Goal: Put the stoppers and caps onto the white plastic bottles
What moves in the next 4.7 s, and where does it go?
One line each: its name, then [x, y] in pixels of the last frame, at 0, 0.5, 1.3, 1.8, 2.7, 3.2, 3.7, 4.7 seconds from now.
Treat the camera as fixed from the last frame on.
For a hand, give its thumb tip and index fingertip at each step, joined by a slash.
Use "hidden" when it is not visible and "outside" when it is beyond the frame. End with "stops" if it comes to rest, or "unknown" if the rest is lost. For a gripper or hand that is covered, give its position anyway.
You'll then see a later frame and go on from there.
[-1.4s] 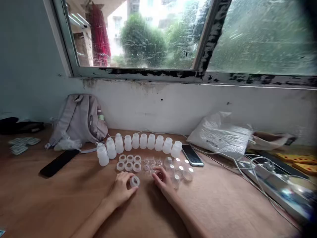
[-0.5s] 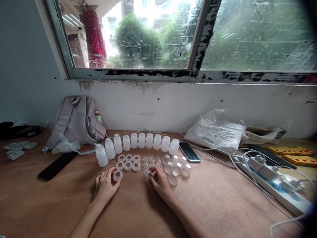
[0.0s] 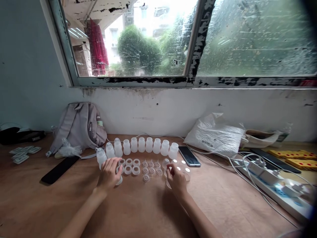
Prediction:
white plastic bottle: [118, 149] [119, 150] [145, 181] [153, 193] [150, 202] [150, 196] [151, 194] [140, 194]
white screw ring: [117, 143] [123, 151] [135, 170] [158, 176] [159, 188] [154, 179] [153, 178] [144, 173]
clear dome cap: [117, 140] [121, 148] [131, 167] [144, 165] [170, 162] [182, 173] [179, 183] [180, 184]
clear silicone nipple: hidden hidden hidden hidden [164, 183] [156, 173] [154, 172] [145, 166]
left hand: [120, 166]/[122, 160] [121, 141]/[117, 141] [146, 174]/[142, 165] [162, 196]/[161, 182] [152, 201]/[164, 200] [153, 192]/[160, 188] [156, 191]/[160, 185] [143, 193]/[152, 186]
right hand: [168, 169]/[167, 168] [169, 171]/[165, 170] [156, 191]/[147, 173] unknown

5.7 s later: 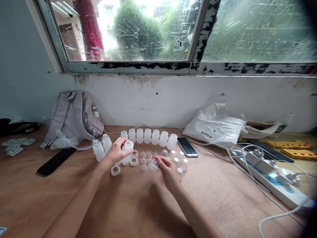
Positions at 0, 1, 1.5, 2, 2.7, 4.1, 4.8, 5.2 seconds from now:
white plastic bottle: [127, 154] [117, 143] stops
white plastic bottle: [107, 145] [107, 145] [107, 145] [107, 145] [107, 145] [107, 145] [108, 147] [128, 146]
white screw ring: [154, 167] [142, 187] [142, 180] [142, 177] [132, 174] [123, 169] stops
white screw ring: [106, 139] [106, 139] [106, 139] [106, 139] [106, 139] [106, 139] [113, 140] [119, 141]
clear dome cap: [105, 137] [105, 137] [105, 137] [105, 137] [105, 137] [105, 137] [111, 138] [116, 140]
clear silicone nipple: [157, 163] [142, 183] [144, 177] [144, 174] [150, 168] stops
left hand: [133, 150]/[131, 145] [121, 139]/[117, 136] [129, 142]/[129, 139] [146, 182]/[147, 170] [134, 180]/[136, 170] [125, 171]/[128, 158] [109, 135]/[105, 137] [125, 139]/[123, 135]
right hand: [158, 159]/[155, 158] [141, 189]/[141, 182] [144, 178]/[144, 179] [146, 173]/[146, 177] [152, 170]/[151, 167] [153, 170]/[152, 165] [154, 168]/[153, 162] [153, 166]/[150, 160]

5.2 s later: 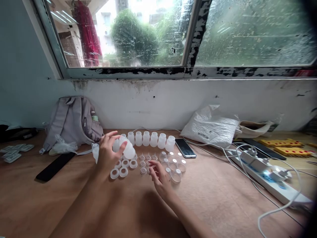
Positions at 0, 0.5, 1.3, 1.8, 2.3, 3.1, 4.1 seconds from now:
white plastic bottle: [127, 149] [142, 167] [139, 193] [145, 193] [147, 191] [146, 193] [135, 194]
white screw ring: [118, 144] [132, 158] [150, 178] [150, 175] [148, 173] [148, 173] [144, 174]
clear dome cap: [115, 143] [128, 155] [157, 161] [186, 158] [186, 175] stops
clear silicone nipple: hidden hidden [154, 172] [151, 168] [149, 167] hidden [146, 168]
left hand: [124, 142]/[122, 138] [141, 163]/[143, 157] [142, 183]/[154, 193] [147, 181]/[156, 182] [150, 183]/[155, 176] [156, 189]/[155, 186] [137, 186]/[147, 188]
right hand: [151, 168]/[149, 162] [151, 166]/[147, 163] [164, 157]/[156, 156] [182, 160]/[185, 155] [184, 174]/[186, 169] [141, 169]/[141, 169] [148, 168]/[146, 163]

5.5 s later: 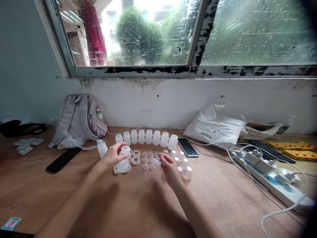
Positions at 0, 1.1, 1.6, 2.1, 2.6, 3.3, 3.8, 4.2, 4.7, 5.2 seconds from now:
white plastic bottle: [124, 160] [112, 148] stops
white screw ring: [156, 162] [146, 182] [145, 175] [142, 176] [140, 172] [136, 169] stops
clear dome cap: [101, 142] [101, 142] [101, 142] [101, 142] [101, 142] [101, 142] [101, 142] [101, 142] [101, 142] [94, 140]
clear silicone nipple: [160, 159] [147, 176] [147, 172] [146, 173] [153, 164] [158, 167] stops
left hand: [129, 153]/[128, 147] [115, 143]/[113, 140] [136, 155]/[139, 149] [146, 180]/[149, 171] [143, 175]/[143, 168] [138, 173]/[139, 164] [138, 172]/[138, 162] [138, 171]/[139, 159] [126, 158]/[124, 150] [106, 150]/[100, 149]
right hand: [161, 156]/[159, 154] [145, 177]/[145, 175] [146, 174]/[147, 173] [142, 177]/[149, 177] [150, 165]/[152, 164] [158, 169]/[157, 164] [160, 170]/[158, 165] [159, 169]/[158, 163] [156, 164]/[158, 155] [153, 165]/[153, 158]

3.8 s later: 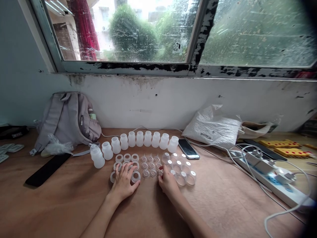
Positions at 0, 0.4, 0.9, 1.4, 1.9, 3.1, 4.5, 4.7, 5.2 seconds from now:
white plastic bottle: [98, 158] [98, 158] [98, 158] [93, 157] [154, 200] [149, 197] [148, 187] [148, 195] [144, 194]
white screw ring: [95, 151] [95, 151] [95, 151] [88, 149] [162, 182] [159, 184] [156, 175] [156, 177] [153, 176]
clear dome cap: [94, 147] [94, 147] [94, 147] [86, 146] [166, 175] [178, 166] [198, 171] stops
clear silicone nipple: hidden hidden hidden hidden hidden [163, 180] hidden [159, 174] [156, 170]
left hand: [137, 180]/[138, 168] [138, 180]/[138, 165] [125, 165]/[122, 156] [100, 157]/[93, 156] [159, 196]/[161, 193] [153, 193]/[156, 196] [155, 192]/[153, 181] [155, 192]/[155, 191] [140, 179]/[156, 188]
right hand: [162, 176]/[159, 170] [161, 174]/[159, 168] [158, 171]/[159, 160] [156, 172]/[154, 164] [162, 171]/[161, 173] [184, 158]/[179, 158] [149, 173]/[154, 179] [152, 173]/[158, 183] [161, 168]/[159, 169]

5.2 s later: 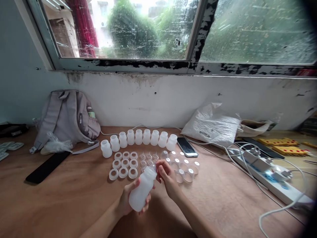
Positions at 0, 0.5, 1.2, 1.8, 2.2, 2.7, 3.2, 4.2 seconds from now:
white plastic bottle: [142, 191] [143, 189] [97, 157] stops
white screw ring: [151, 173] [155, 171] [148, 179] [146, 186] [145, 185] [143, 185] [140, 183] [109, 163]
clear silicone nipple: [155, 168] [160, 166] [152, 175] [147, 182] [146, 181] [146, 181] stops
left hand: [139, 176]/[154, 185] [142, 178]/[154, 186] [103, 157]/[95, 154] [107, 156]/[85, 150] [127, 172]/[128, 163] [148, 192]/[149, 177] [143, 187]/[147, 175] [110, 165]/[108, 159]
right hand: [159, 165]/[157, 166] [162, 163]/[160, 165] [153, 172]/[154, 174] [146, 187]/[145, 182] [145, 181]/[149, 185] [147, 180]/[148, 184] [148, 180]/[145, 179] [148, 181]/[146, 178]

